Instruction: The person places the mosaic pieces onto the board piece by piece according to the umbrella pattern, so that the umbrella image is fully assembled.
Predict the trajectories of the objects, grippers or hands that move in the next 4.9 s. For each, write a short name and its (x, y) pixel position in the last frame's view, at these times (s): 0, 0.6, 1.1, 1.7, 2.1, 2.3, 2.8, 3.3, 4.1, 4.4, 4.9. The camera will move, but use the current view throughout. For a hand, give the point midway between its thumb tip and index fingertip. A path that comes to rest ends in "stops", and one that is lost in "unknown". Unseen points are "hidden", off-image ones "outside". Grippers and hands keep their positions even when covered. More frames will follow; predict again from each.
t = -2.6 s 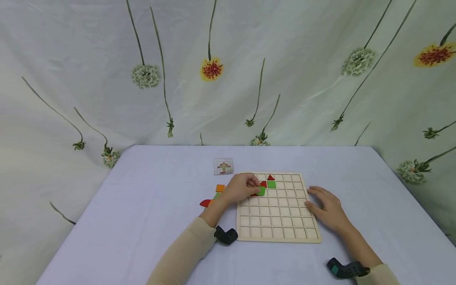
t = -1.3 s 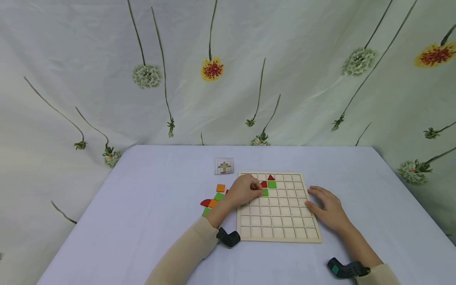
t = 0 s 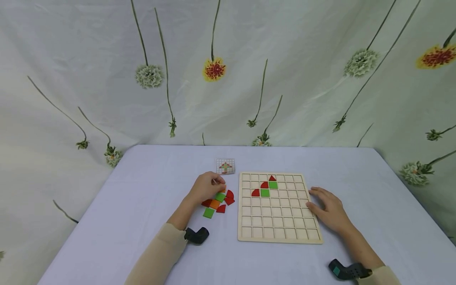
orange square mosaic tile: (222, 190) (222, 189) (223, 189) (235, 187) (242, 188) (247, 188) (259, 187) (268, 188) (274, 192) stops
left hand: (216, 185) (213, 187) (214, 186) (225, 183) (232, 183) (238, 184) (250, 183) (257, 184) (265, 188) stops

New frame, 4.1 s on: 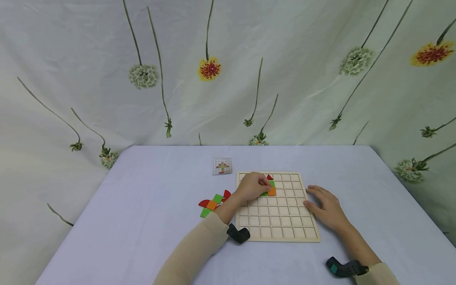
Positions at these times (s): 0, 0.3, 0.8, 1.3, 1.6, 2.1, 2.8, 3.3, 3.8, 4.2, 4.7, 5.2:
red quarter-circle mosaic tile: (227, 194) (227, 194) (227, 194) (227, 194) (227, 194) (227, 194) (227, 193) (232, 189) (245, 184) (255, 181) (272, 182) (279, 182)
left hand: (262, 188) (263, 189) (261, 189) (253, 189) (243, 189) (226, 186) (219, 194) (223, 186) (236, 181) (246, 178) (262, 177) (271, 178)

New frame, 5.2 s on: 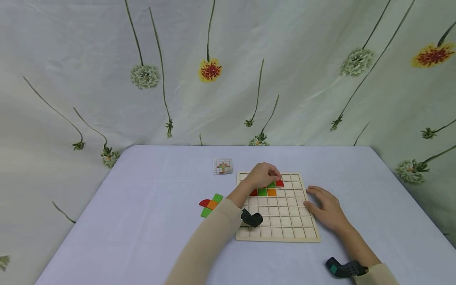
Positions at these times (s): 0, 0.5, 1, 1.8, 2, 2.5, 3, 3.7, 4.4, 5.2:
left hand: (271, 178) (271, 179) (271, 180) (261, 180) (256, 182) (242, 188) (228, 191) (212, 197) (209, 195) (206, 190)

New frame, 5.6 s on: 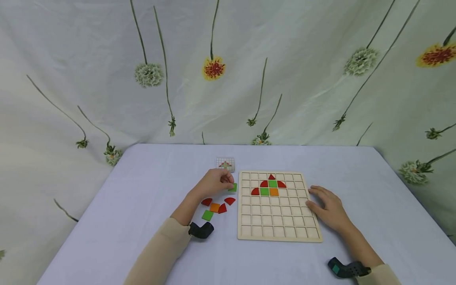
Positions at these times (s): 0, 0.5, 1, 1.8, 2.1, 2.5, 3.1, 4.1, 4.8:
green square mosaic tile: (233, 187) (247, 189) (261, 190) (276, 190) (281, 191) stops
left hand: (224, 185) (237, 186) (252, 187) (266, 187) (272, 187) (275, 187) (273, 188) (244, 190) (217, 191)

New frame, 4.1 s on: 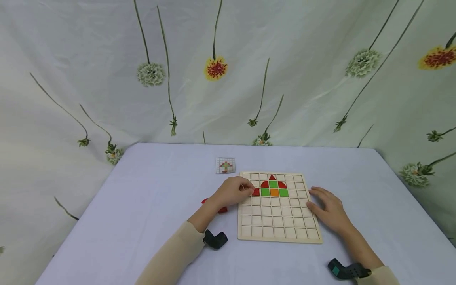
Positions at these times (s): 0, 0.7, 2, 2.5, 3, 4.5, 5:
red quarter-circle mosaic tile: (204, 201) hidden (208, 201) (220, 190) (246, 189) (286, 194) (293, 193)
left hand: (244, 191) (218, 191) (200, 202) (212, 189) (237, 185) (280, 189) (287, 188)

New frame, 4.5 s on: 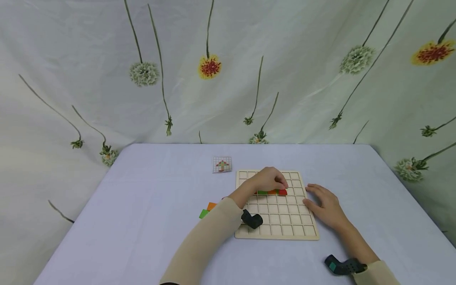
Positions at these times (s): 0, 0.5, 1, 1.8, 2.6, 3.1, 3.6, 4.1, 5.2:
green square mosaic tile: (204, 214) (204, 214) (204, 214) (204, 214) (204, 214) (204, 214) (204, 214) (205, 214) (214, 211)
left hand: (277, 187) (284, 186) (284, 187) (279, 184) (254, 187) (235, 190) (213, 199) (198, 210) (204, 208)

